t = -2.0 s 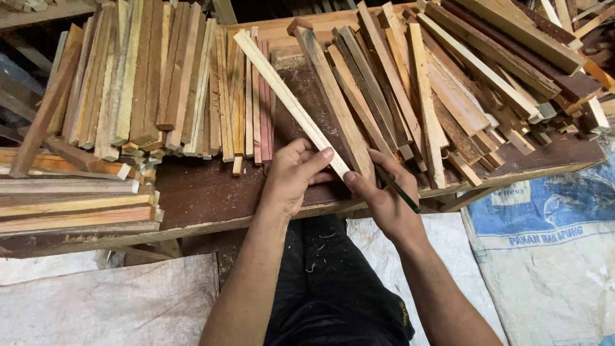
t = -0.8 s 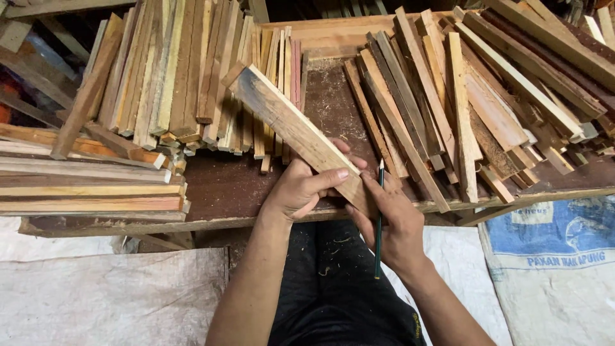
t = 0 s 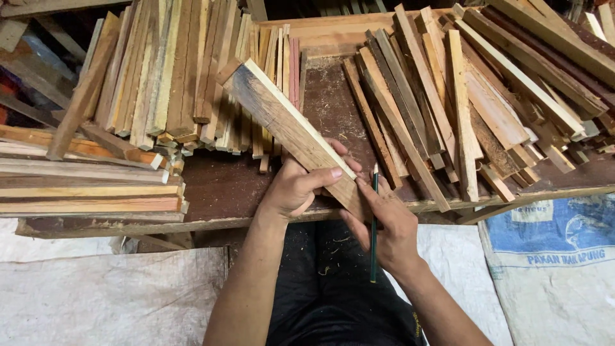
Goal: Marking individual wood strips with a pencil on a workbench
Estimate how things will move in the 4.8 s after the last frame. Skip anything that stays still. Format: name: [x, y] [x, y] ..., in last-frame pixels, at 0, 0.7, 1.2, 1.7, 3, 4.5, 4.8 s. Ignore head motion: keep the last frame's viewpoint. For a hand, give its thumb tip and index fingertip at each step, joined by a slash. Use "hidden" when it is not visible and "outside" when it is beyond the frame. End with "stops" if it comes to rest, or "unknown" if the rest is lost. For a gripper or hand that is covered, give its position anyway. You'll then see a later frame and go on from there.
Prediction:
wooden template board with end stop: [294, 140] [292, 149] [247, 137] [288, 153] [253, 141] [420, 103] [397, 98]
green pencil: [374, 224] [405, 186] [405, 199] [412, 182] [345, 130] [472, 209] [442, 197]
pale cream wood strip: [303, 121] [298, 132] [253, 122] [292, 126] [303, 85] [281, 77] [281, 77]
left hand: [347, 178]/[347, 152] [347, 202]/[350, 187] [314, 179]/[316, 148] [348, 198]/[348, 177] [284, 144]/[274, 114] [371, 141]/[364, 149] [374, 148]/[378, 147]
right hand: [344, 212]/[359, 184] [343, 149]/[325, 164] [354, 169]/[346, 199] [346, 142]/[324, 137] [322, 107]/[317, 105] [421, 177]/[442, 156] [398, 169]/[413, 154]

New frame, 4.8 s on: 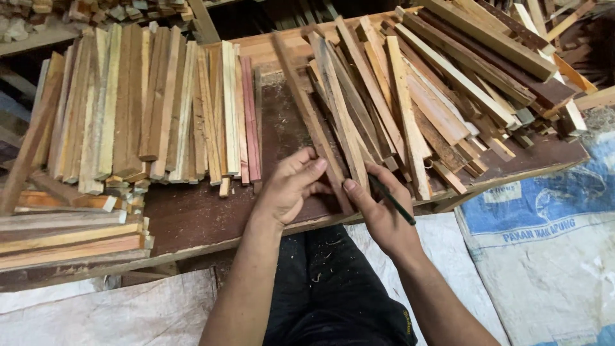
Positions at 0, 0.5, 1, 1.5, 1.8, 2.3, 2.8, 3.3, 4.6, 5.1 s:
wooden template board with end stop: [338, 111] [319, 112] [236, 154] [233, 159] [231, 161] [241, 166] [236, 166] [261, 179] [212, 161] [243, 170]
green pencil: [392, 200] [379, 207] [327, 218] [329, 224] [326, 224] [353, 198] [375, 202] [341, 182] [395, 211] [407, 198]
reddish-brown wood strip: [312, 125] [234, 138] [216, 147] [202, 152] [205, 149] [230, 151] [228, 152] [246, 158] [216, 151] [243, 159]
left hand: [324, 161]/[330, 158] [296, 168]/[297, 145] [308, 195]/[304, 164] [299, 196]/[301, 171] [293, 193]/[297, 168] [304, 208]/[306, 176] [311, 204]/[309, 172] [323, 211]/[323, 183] [282, 197]/[285, 166] [305, 205]/[307, 176]
right hand: [347, 178]/[363, 160] [326, 189]/[351, 159] [296, 212]/[303, 181] [308, 216]/[313, 191] [301, 215]/[306, 189] [303, 176]/[287, 178] [330, 171]/[311, 171] [280, 159]/[264, 172] [334, 180]/[320, 190] [340, 172]/[324, 188]

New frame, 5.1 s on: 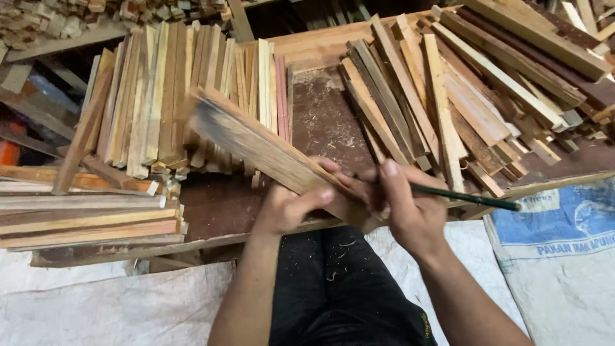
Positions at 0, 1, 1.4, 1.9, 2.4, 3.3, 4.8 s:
wooden template board with end stop: [279, 161] [278, 154] [276, 153] [265, 165] [287, 144] [331, 148] [387, 88]
green pencil: [447, 194] [378, 213] [397, 199] [376, 185] [354, 171] [413, 170] [427, 162]
reddish-brown wood strip: [286, 146] [288, 137] [315, 117] [303, 105] [297, 100] stops
pinkish-tan wood strip: [384, 139] [384, 139] [384, 139] [384, 139] [384, 139] [376, 134] [341, 132]
left hand: [338, 198]/[340, 170] [321, 192]/[322, 139] [309, 177]/[302, 136] [283, 165]/[278, 144] [306, 144]/[300, 129] [341, 134]/[342, 140] [356, 116]/[339, 116]
right hand: [377, 165]/[360, 181] [341, 188]/[341, 163] [353, 167]/[347, 163] [304, 126]/[303, 125] [321, 137]/[319, 151] [384, 142]/[381, 128] [366, 143]/[394, 127]

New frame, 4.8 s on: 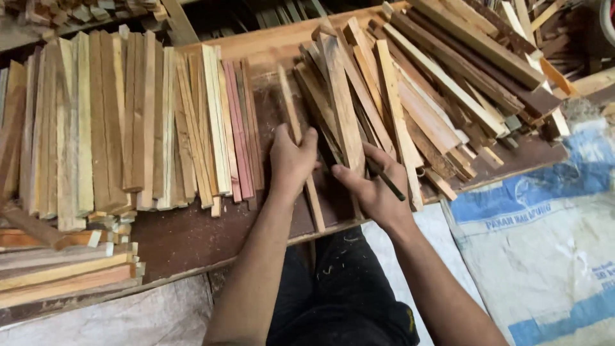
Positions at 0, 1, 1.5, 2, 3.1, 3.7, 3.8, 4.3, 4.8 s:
wooden template board with end stop: [342, 106] [369, 102] [295, 105] [252, 141] [265, 161] [184, 145] [187, 143] [263, 154] [252, 155]
green pencil: [386, 180] [410, 183] [348, 203] [327, 214] [366, 173] [386, 185] [409, 190] [356, 154] [357, 156]
pinkish-tan wood strip: [301, 146] [308, 117] [260, 126] [256, 127] [263, 141] [195, 129] [198, 127] [258, 117] [250, 125]
left hand: [314, 130]/[298, 128] [321, 126]/[315, 128] [299, 153]/[304, 140] [307, 176]/[305, 144] [313, 197]/[315, 188] [237, 160]/[227, 128] [244, 159]/[235, 127] [316, 196]/[319, 172] [307, 189]/[308, 157]
right hand: [326, 166]/[353, 142] [357, 161]/[381, 135] [316, 190]/[333, 147] [309, 206]/[312, 173] [302, 150]/[286, 161] [343, 174]/[336, 186] [358, 167]/[344, 186] [275, 119]/[260, 126] [284, 129]/[268, 142]

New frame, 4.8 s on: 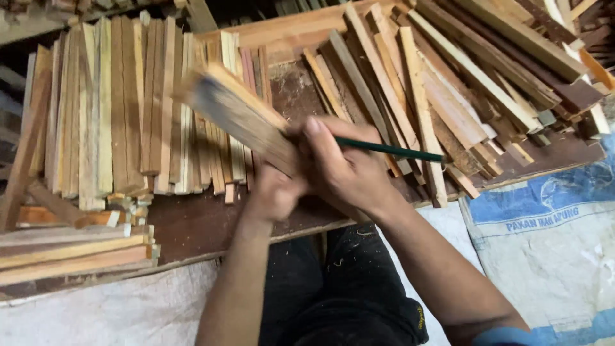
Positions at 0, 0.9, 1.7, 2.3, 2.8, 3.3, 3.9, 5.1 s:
wooden template board with end stop: [269, 144] [236, 135] [221, 149] [393, 86] [482, 83] [349, 99] [262, 137] [295, 115]
green pencil: [380, 148] [366, 177] [280, 147] [428, 204] [502, 201] [419, 205] [351, 213] [364, 217]
pinkish-tan wood strip: [269, 113] [292, 118] [246, 107] [253, 102] stops
yellowish wood strip: [423, 115] [423, 115] [423, 115] [423, 115] [433, 116] [311, 120] [266, 127] [264, 142]
left hand: [325, 181]/[326, 148] [272, 158]/[261, 125] [227, 136]/[224, 137] [373, 110]/[376, 114] [425, 128]/[419, 138] [339, 148]/[342, 129] [326, 177]/[324, 138] [184, 88]/[225, 101]
right hand: [304, 118]/[286, 131] [328, 145]/[320, 143] [257, 129]/[259, 120] [392, 169]/[416, 140] [460, 162]/[488, 137] [366, 183]/[389, 149] [330, 198]/[336, 171] [333, 195]/[351, 161]

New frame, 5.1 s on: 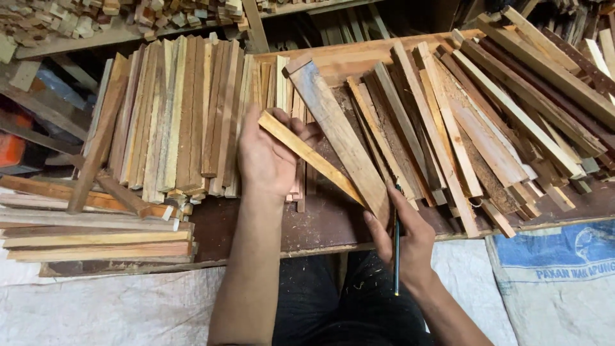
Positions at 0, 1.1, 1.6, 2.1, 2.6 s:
wooden template board with end stop: [339, 137] [307, 169] [305, 172] [319, 180] [305, 177]
green pencil: [396, 240] [390, 233] [392, 236] [403, 194] [425, 211]
yellowish wood strip: [312, 159] [312, 152] [309, 153] [309, 144] [307, 155]
left hand: [248, 104]/[280, 119] [363, 193]/[363, 167] [353, 189]/[353, 166] [374, 224]/[376, 192] [360, 208]/[361, 187]
right hand: [366, 215]/[388, 185] [361, 218]/[368, 190] [367, 220]/[372, 195] [335, 154]/[319, 144] [355, 174]/[339, 179]

